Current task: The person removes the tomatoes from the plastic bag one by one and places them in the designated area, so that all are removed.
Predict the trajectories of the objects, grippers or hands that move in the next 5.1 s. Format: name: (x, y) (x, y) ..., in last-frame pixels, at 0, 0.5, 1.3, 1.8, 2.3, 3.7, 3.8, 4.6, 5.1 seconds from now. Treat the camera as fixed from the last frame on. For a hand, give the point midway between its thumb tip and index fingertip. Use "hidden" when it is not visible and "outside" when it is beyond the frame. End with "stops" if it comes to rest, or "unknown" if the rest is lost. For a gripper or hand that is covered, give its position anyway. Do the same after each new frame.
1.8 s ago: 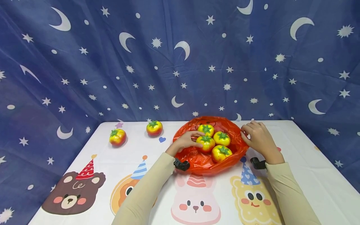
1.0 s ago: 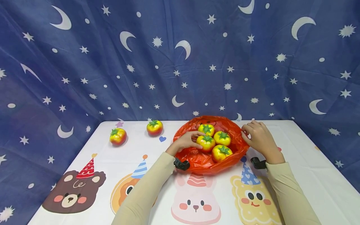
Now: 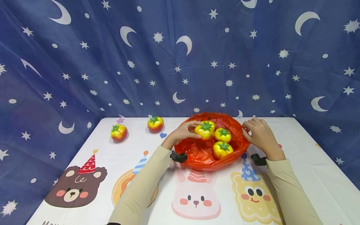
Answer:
yellow-red tomato: (204, 132) (197, 129) (182, 127) (170, 125) (160, 124) (127, 125) (125, 126) (109, 129) (106, 130)
left hand: (201, 130) (195, 128) (178, 126) (168, 124) (157, 123) (124, 123) (122, 123) (106, 127) (103, 128)

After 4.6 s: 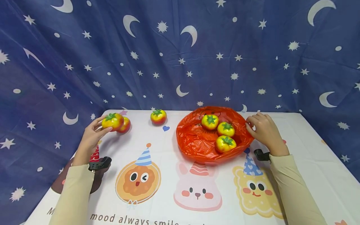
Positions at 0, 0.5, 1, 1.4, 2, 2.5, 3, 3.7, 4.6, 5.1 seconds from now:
yellow-red tomato: (112, 122) (110, 123) (105, 124) (100, 126) (95, 130) (95, 133) (96, 135) stops
left hand: (109, 119) (106, 121) (102, 122) (97, 124) (92, 128) (91, 131) (92, 134) (93, 135) (90, 133) (85, 130)

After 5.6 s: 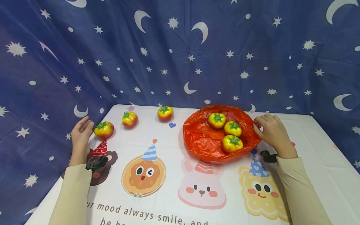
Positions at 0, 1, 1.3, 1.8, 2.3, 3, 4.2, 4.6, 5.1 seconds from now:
left hand: (89, 118) (127, 111) (138, 111) (156, 109) (171, 109) (189, 106) (206, 102) (208, 105) (213, 111)

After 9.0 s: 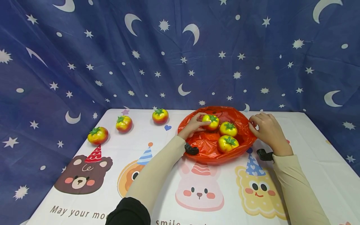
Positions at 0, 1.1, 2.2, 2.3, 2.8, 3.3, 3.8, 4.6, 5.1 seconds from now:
yellow-red tomato: (210, 122) (210, 122) (209, 118) (208, 117) (203, 115) (195, 113) (188, 113) (171, 114) (162, 116)
left hand: (209, 118) (206, 117) (205, 114) (204, 113) (199, 110) (191, 109) (183, 109) (166, 110) (157, 112)

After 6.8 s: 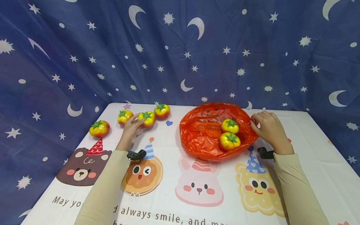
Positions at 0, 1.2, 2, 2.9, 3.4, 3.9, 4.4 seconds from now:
left hand: (141, 116) (137, 118) (136, 119) (131, 120) (126, 117) (128, 111) (141, 106)

